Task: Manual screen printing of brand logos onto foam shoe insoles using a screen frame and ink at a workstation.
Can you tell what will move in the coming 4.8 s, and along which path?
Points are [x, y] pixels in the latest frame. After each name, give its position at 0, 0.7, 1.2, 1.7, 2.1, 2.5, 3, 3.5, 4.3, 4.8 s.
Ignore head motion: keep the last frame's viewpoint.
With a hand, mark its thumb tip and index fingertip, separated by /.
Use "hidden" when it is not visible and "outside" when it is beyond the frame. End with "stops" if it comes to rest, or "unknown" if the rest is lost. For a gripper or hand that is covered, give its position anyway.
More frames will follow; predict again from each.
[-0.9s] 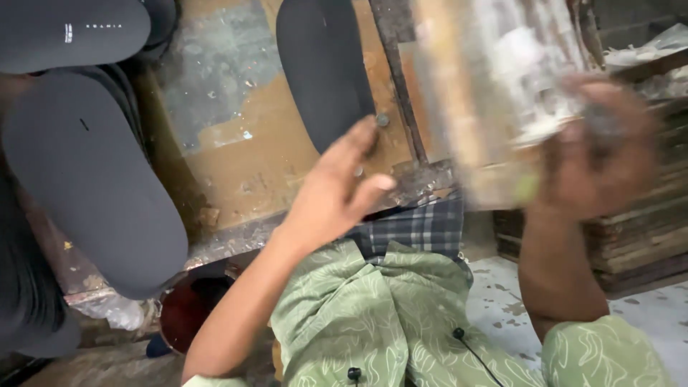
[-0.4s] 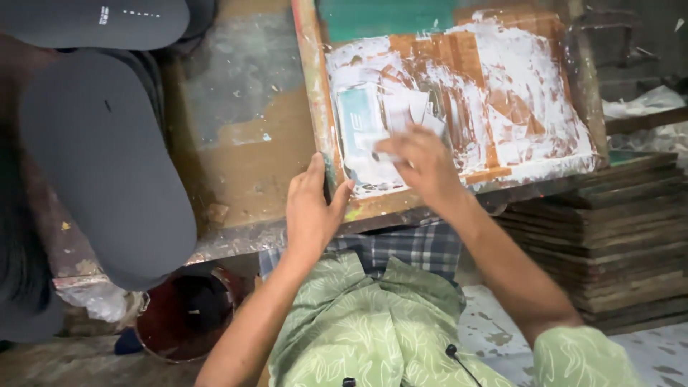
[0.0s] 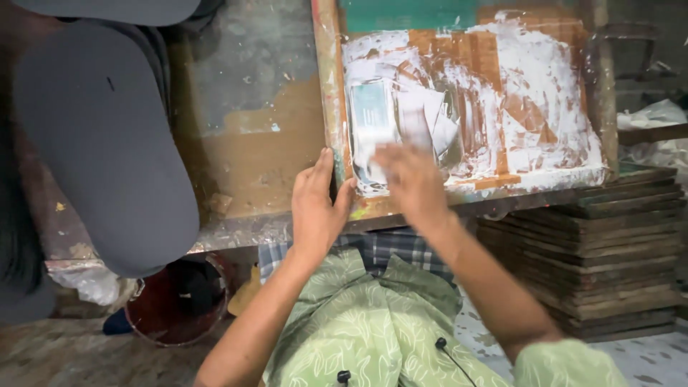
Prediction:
wooden screen printing frame: [464, 88] [535, 79] [562, 79] [607, 82] [597, 115] [618, 118] [468, 84] [470, 86] [565, 79] [574, 95]
small ink-covered squeegee: [387, 167] [600, 116] [631, 120] [675, 130] [669, 132] outside [421, 183] [393, 160] [638, 111] [650, 114]
dark grey foam insole: hidden [356, 88] [273, 58] [128, 4] [128, 4] [128, 4] [128, 4] [128, 4] [128, 4] hidden
dark grey foam insole: [107, 147] [107, 147] [107, 147] [205, 148] [356, 67] [374, 92] hidden hidden [366, 86] [291, 67]
left hand: [352, 183]/[326, 150] [328, 81]/[317, 81] unknown
right hand: [389, 174]/[375, 159] [616, 160]/[635, 140] [647, 157]/[677, 136] [684, 164]/outside [679, 175]/outside outside [428, 191]/[409, 172] [393, 168]/[377, 149] [648, 165]/[683, 149] unknown

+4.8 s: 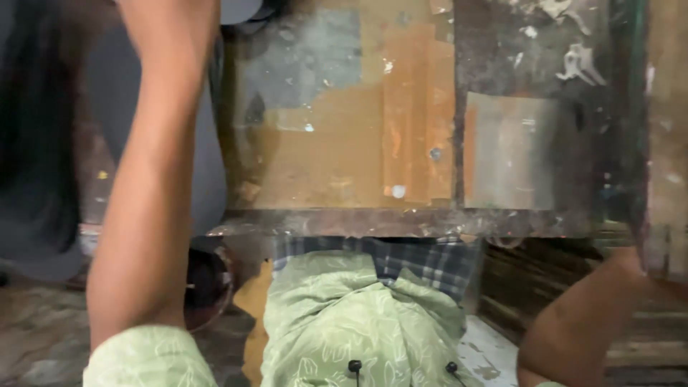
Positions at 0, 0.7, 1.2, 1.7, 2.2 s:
wooden screen printing frame: [632, 137] [642, 164] [657, 184] [516, 112] [512, 111]
small ink-covered squeegee: outside outside outside [447, 215] [421, 173]
dark grey foam insole: [330, 64] [175, 5] stops
dark grey foam insole: [113, 108] [361, 99] [405, 112] hidden hidden

